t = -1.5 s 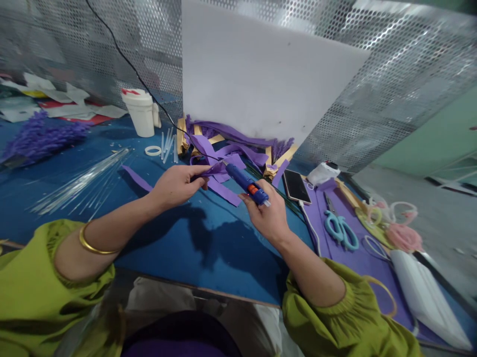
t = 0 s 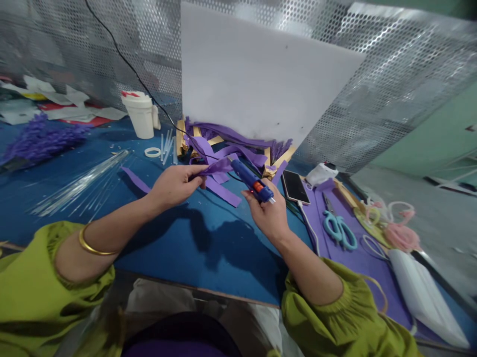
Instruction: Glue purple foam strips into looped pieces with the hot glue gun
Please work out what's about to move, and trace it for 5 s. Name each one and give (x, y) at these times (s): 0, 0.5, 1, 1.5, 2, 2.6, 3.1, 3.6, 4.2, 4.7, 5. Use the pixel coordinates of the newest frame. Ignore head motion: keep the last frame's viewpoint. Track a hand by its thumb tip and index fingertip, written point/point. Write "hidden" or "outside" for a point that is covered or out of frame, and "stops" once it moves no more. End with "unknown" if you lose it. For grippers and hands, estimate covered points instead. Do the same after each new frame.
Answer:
blue hot glue gun: (251, 180) (245, 184) (256, 178) (218, 208) (218, 219) stops
long purple foam strip: (209, 169) (206, 166) (204, 163) (198, 155) (213, 176) (220, 189) (223, 195) (223, 197) (225, 195) stops
left hand: (201, 179)/(210, 181) (200, 174)/(208, 176) (194, 169)/(205, 164) (193, 165)/(196, 174) (204, 185)/(206, 194) (216, 195)/(209, 207) (220, 201)/(213, 213) (222, 203)/(215, 216) (225, 201)/(224, 204) (224, 200)/(225, 200) (226, 202)/(228, 196)
right hand: (244, 191)/(252, 193) (240, 194)/(245, 189) (249, 186)/(254, 188) (237, 216)/(220, 202) (245, 193)/(250, 187) (234, 197)/(243, 194) (236, 191)/(247, 196) (237, 190)/(247, 197) (233, 197)/(242, 203) (231, 200)/(236, 205) (229, 201)/(234, 205)

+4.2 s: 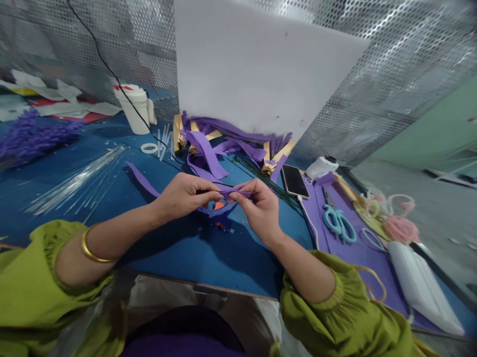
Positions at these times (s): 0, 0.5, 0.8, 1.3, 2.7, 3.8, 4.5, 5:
long purple foam strip: (224, 190) (224, 190) (226, 191) (203, 197) (219, 200) (196, 199) stops
left hand: (224, 197)/(222, 199) (222, 195)/(223, 195) (224, 197)/(226, 192) (214, 175)/(210, 178) (224, 191)/(218, 195) (209, 168)/(202, 171) (207, 167)/(200, 164) (195, 148)/(198, 175)
right hand: (231, 192)/(240, 198) (229, 196)/(235, 201) (227, 197)/(232, 201) (232, 189)/(238, 195) (229, 195)/(229, 201) (238, 188)/(238, 196) stops

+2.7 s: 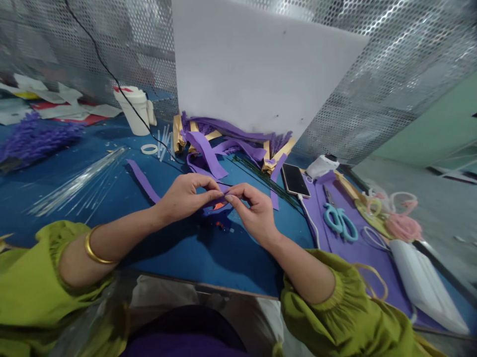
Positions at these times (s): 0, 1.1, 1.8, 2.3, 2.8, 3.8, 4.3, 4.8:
long purple foam strip: (219, 199) (196, 199) (197, 199) (197, 200) (197, 202) (220, 198) (222, 193) (221, 191)
left hand: (224, 191)/(218, 195) (209, 167)/(202, 171) (206, 167)/(199, 165) (194, 148)/(198, 175) (201, 158)/(187, 178) (226, 192)/(220, 201) (225, 187)/(219, 197) (221, 182)/(215, 193)
right hand: (229, 194)/(228, 201) (238, 187)/(238, 195) (240, 186)/(239, 193) (239, 187)/(238, 195) (238, 188)/(238, 195) (231, 193)/(230, 199) (239, 187)/(237, 194) (237, 187)/(237, 196)

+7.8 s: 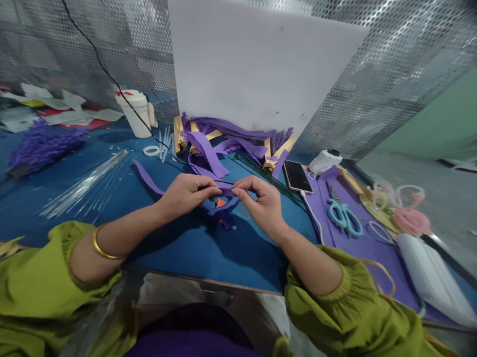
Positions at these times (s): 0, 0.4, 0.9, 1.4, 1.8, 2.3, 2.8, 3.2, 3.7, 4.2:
blue hot glue gun: (219, 212) (219, 212) (219, 212) (219, 212) (219, 212) (222, 209) (258, 175) (245, 184) (241, 189) (239, 188)
long purple foam strip: (225, 190) (216, 182) (216, 163) (191, 170) (186, 149) (154, 138) (176, 151) stops
left hand: (223, 190)/(218, 197) (212, 185)/(203, 193) (177, 161)/(168, 167) (228, 178)/(224, 192) (200, 160)/(198, 159) (183, 146)/(180, 144) (201, 161)/(198, 156) (204, 162)/(200, 161) stops
right hand: (235, 187)/(237, 194) (250, 176)/(250, 183) (265, 167)/(268, 173) (242, 179)/(245, 182) (233, 192)/(225, 187) (237, 209)/(225, 201) (245, 186)/(244, 182) (236, 195)/(239, 192) (233, 198)/(237, 192) (233, 198)/(238, 193)

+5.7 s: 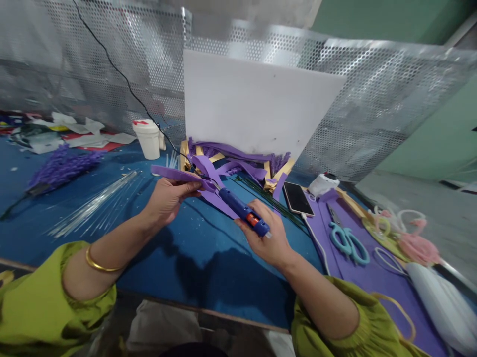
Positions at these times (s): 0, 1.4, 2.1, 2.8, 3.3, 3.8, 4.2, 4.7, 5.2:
blue hot glue gun: (243, 211) (239, 214) (237, 215) (221, 227) (227, 231) stops
long purple foam strip: (183, 176) (181, 175) (181, 176) (174, 174) (189, 183) (203, 195) (217, 205) (236, 209) (233, 212)
left hand: (204, 182)/(199, 179) (201, 180)/(195, 176) (202, 181)/(196, 176) (195, 176)/(190, 174) (210, 188)/(206, 186) (227, 206)/(225, 207) (232, 219)/(230, 205) (238, 213)/(240, 212) (234, 216)/(235, 216)
right hand: (237, 219)/(243, 219) (240, 224)/(236, 213) (234, 223)/(235, 215) (239, 231)/(225, 223) (234, 218)/(230, 209) (236, 208)/(240, 209) (238, 210)/(240, 213) (241, 209)/(243, 210) (243, 205)/(243, 211)

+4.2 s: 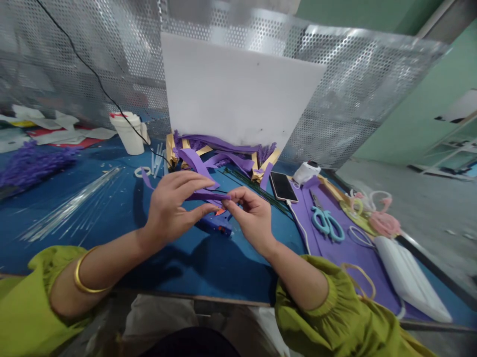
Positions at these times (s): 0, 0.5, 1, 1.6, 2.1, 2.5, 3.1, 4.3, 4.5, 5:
long purple foam strip: (203, 195) (222, 198) (220, 201) (218, 203) (219, 203) (218, 199) (216, 195) (218, 202) stops
left hand: (218, 208)/(215, 195) (224, 202)/(226, 202) (221, 205)/(222, 206) (217, 206)/(220, 208) (216, 205)/(217, 207) (214, 201)/(215, 203) (207, 198)/(214, 194) (216, 205)/(218, 202) stops
right hand: (224, 199)/(226, 202) (227, 198)/(229, 199) (229, 195)/(230, 200) (221, 203)/(225, 192) (229, 196)/(233, 192) (239, 188)/(243, 185) (238, 189)/(236, 182) (229, 197)/(221, 199) (227, 195)/(221, 188) (226, 197)/(224, 203)

